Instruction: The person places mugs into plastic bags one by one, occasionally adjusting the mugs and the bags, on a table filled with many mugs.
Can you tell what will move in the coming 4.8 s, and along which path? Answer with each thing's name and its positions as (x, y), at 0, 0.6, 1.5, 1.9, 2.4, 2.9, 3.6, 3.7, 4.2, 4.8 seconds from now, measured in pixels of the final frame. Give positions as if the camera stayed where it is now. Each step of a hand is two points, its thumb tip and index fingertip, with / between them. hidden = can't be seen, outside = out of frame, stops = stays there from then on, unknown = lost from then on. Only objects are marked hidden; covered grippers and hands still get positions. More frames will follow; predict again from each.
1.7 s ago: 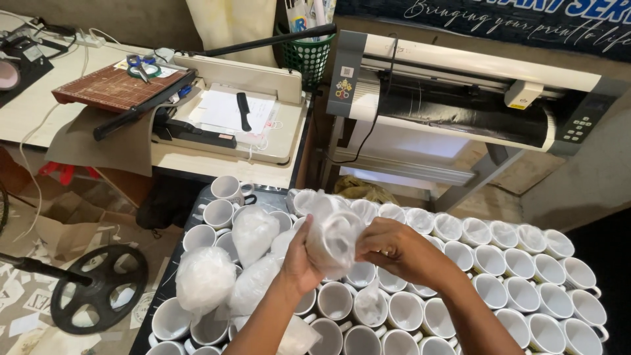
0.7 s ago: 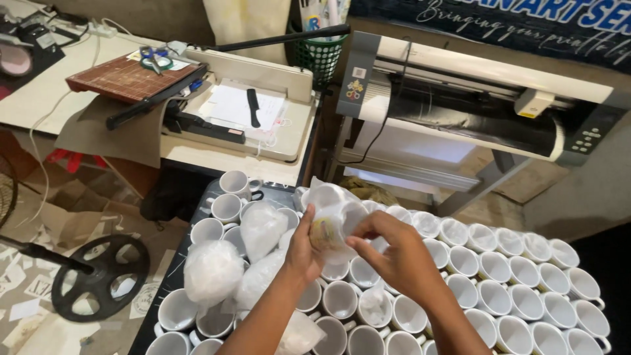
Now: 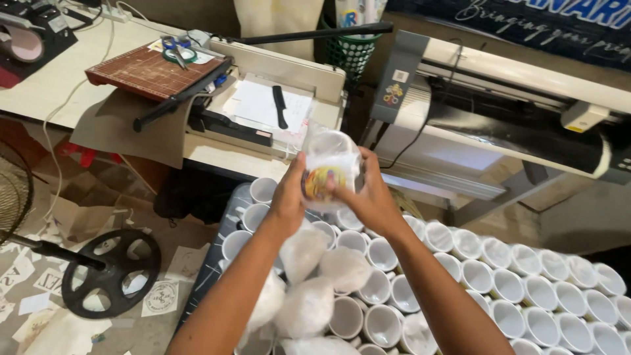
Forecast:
printed white mug wrapped in plastic: (328, 176) (307, 192) (313, 203) (318, 205) stops
clear plastic bag: (419, 332) (419, 332) (419, 332) (419, 332) (420, 320) (422, 308) (427, 313) (431, 316) (415, 316) (388, 281)
left hand: (298, 154)/(316, 149) (260, 196)/(255, 187) (268, 200)/(261, 187) (271, 198)/(265, 189) (397, 249)/(396, 233) (420, 295)/(415, 290) (369, 273)/(374, 279) (370, 272)/(375, 276) (366, 266)/(370, 265) (383, 242)/(379, 245)
right hand: (328, 183)/(352, 150) (303, 205)/(317, 178) (309, 205)/(322, 183) (419, 270)/(417, 263) (418, 324)/(433, 301) (452, 301)/(453, 286) (471, 305)/(458, 302) (480, 305)/(468, 301) (442, 308)/(437, 308) (406, 238)/(385, 231)

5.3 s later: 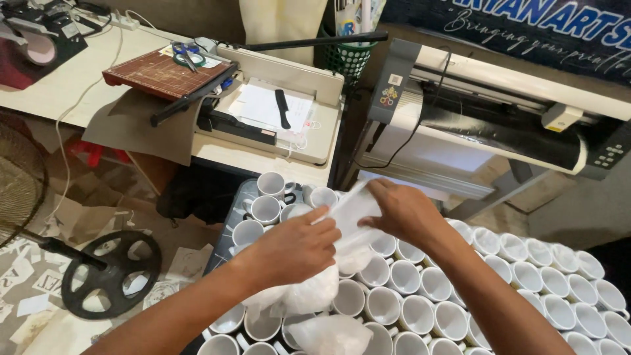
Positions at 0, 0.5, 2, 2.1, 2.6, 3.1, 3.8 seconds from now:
white mug with colorful print: (271, 184) hidden (284, 164) (288, 156) (355, 200) (424, 217) (471, 228)
clear plastic bag: (352, 219) (293, 173) (247, 179) (251, 181) (342, 175) (442, 198) (472, 207)
left hand: (329, 262)/(315, 256) (264, 168)/(272, 145) (225, 181)/(221, 153) (229, 179)/(227, 151) (327, 195)/(337, 161) (441, 254)/(472, 227) (469, 267)/(490, 234)
right hand: (358, 219)/(366, 191) (305, 221)/(302, 154) (270, 166)/(291, 151) (287, 154)/(306, 143) (361, 232)/(376, 199) (422, 269)/(445, 235) (471, 263)/(495, 229)

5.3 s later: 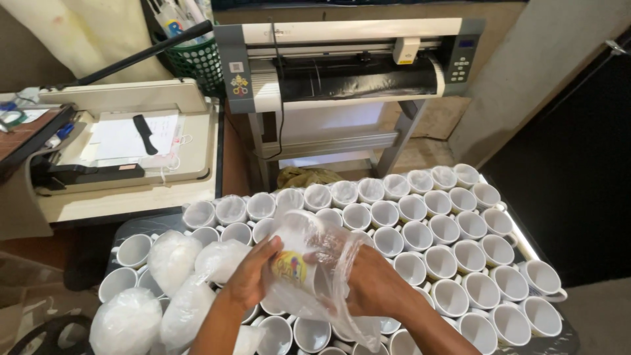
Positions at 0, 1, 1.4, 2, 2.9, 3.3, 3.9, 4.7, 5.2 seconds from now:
white mug with colorful print: (301, 258) (283, 249) (304, 251) (308, 262) (301, 249) (290, 240) (281, 232) (293, 242) (295, 236)
clear plastic bag: (323, 271) (299, 241) (290, 244) (292, 251) (299, 236) (286, 225) (274, 217) (318, 228) (326, 226)
left hand: (276, 237)/(295, 233) (250, 245)/(280, 229) (268, 246)/(299, 228) (275, 250)/(306, 235) (263, 243)/(299, 231) (256, 241)/(285, 225) (247, 236)/(277, 216) (266, 233)/(285, 219) (266, 234)/(294, 218)
right hand: (325, 307)/(309, 259) (341, 214)/(338, 180) (305, 233)/(308, 225) (294, 248)/(283, 229) (299, 253)/(297, 207) (304, 199)/(304, 178) (292, 251)/(289, 243) (300, 236)/(298, 243) (302, 246)/(310, 232)

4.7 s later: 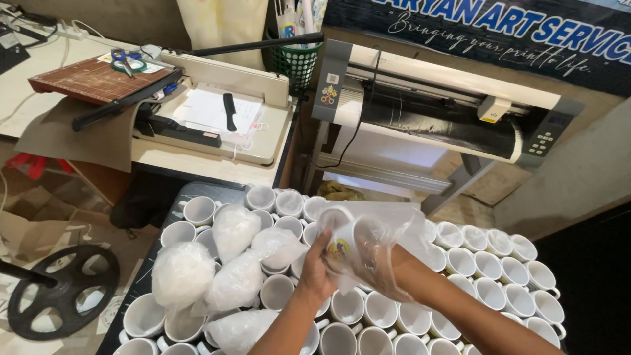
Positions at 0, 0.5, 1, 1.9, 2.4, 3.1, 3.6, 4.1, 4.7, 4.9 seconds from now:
white mug with colorful print: (347, 247) (349, 242) (350, 242) (352, 253) (350, 277) (339, 266) (347, 266) (353, 270) (363, 269) (355, 262)
clear plastic bag: (375, 242) (381, 242) (383, 243) (349, 255) (352, 264) (343, 258) (346, 260) (349, 263) (361, 261) (352, 255)
left hand: (325, 230)/(342, 223) (324, 231)/(350, 225) (327, 228)/(355, 227) (324, 236)/(355, 229) (328, 252)/(355, 251) (323, 251)/(351, 254) (317, 244)/(350, 247) (321, 246)/(348, 246) (350, 258)/(357, 243) (356, 256)/(355, 245)
right hand: (359, 244)/(353, 249) (356, 253)/(363, 243) (363, 237)/(357, 241) (386, 239)/(382, 238) (364, 262)/(351, 239) (338, 306)/(359, 278) (362, 305)/(371, 281) (344, 307)/(355, 275) (364, 288)/(390, 250) (362, 277)/(380, 249)

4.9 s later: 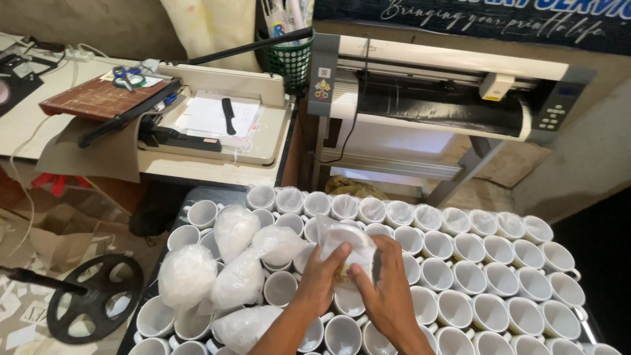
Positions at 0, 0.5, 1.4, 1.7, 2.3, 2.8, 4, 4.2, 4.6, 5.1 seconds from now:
printed white mug wrapped in plastic: (261, 196) (261, 196) hidden hidden (267, 207) (268, 210) (264, 190) stops
white mug with colorful print: (348, 253) (314, 209) (230, 190) (225, 196) (241, 203) (242, 203) (237, 187) stops
clear plastic bag: (345, 247) (302, 204) (226, 191) (225, 196) (241, 203) (242, 203) (237, 187) stops
oblong bundle of plastic bags: (238, 282) (238, 282) (238, 282) (238, 282) (238, 282) (238, 282) (250, 261) (259, 264) (303, 256) (424, 281)
small bundle of plastic bags: (277, 245) (277, 245) (277, 245) (277, 245) (277, 245) (277, 245) (277, 240) (296, 244) (343, 246) (453, 274)
left hand: (348, 247)/(349, 236) (265, 215)/(273, 201) (202, 203)/(202, 199) (217, 199)/(218, 187) (232, 198)/(235, 192) (233, 197)/(237, 192) (259, 279)/(251, 238) (257, 283)/(259, 244) (286, 255)/(283, 230) (430, 271)/(427, 254)
right hand: (354, 268)/(372, 239) (329, 195)/(323, 187) (224, 196)/(240, 175) (223, 208)/(235, 186) (271, 199)/(266, 194) (269, 196)/(267, 198) (290, 256)/(285, 227) (304, 253)/(313, 232) (329, 269)/(360, 238) (436, 291)/(466, 255)

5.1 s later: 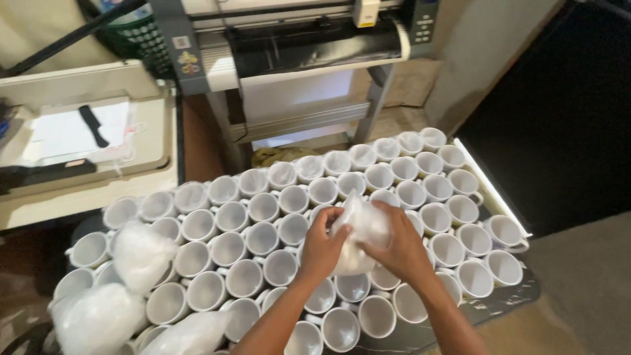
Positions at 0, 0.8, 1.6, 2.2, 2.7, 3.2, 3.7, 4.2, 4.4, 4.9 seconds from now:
round bundle of plastic bags: (99, 319) (99, 319) (132, 305) (209, 257) (340, 177) (392, 185) (391, 181) (395, 173) stops
teardrop bundle of plastic bags: (143, 255) (143, 255) (143, 255) (143, 255) (143, 255) (143, 255) (143, 255) (160, 232) (150, 247) (158, 247)
oblong bundle of plastic bags: (347, 242) (382, 232) stops
small bundle of plastic bags: (370, 225) (428, 216) stops
tapered bundle of plastic bags: (189, 335) (189, 335) (185, 332) (241, 239) (361, 172) (384, 173) (405, 174) (426, 175) stops
left hand: (351, 229)/(345, 212) (251, 295)/(245, 273) (159, 324)/(119, 287) (204, 279)/(182, 262) (342, 213)/(331, 183) (329, 236)/(324, 224) (351, 219)/(347, 208) (167, 240)/(138, 223) (161, 264)/(121, 237) (149, 271)/(136, 258)
right hand: (361, 247)/(377, 201) (399, 229)/(408, 200) (202, 350)/(188, 307) (231, 281)/(263, 216) (356, 210)/(365, 176) (411, 195)/(407, 164) (398, 171)/(402, 157) (414, 149)/(420, 147) (429, 137)/(426, 147) (341, 240)/(345, 231)

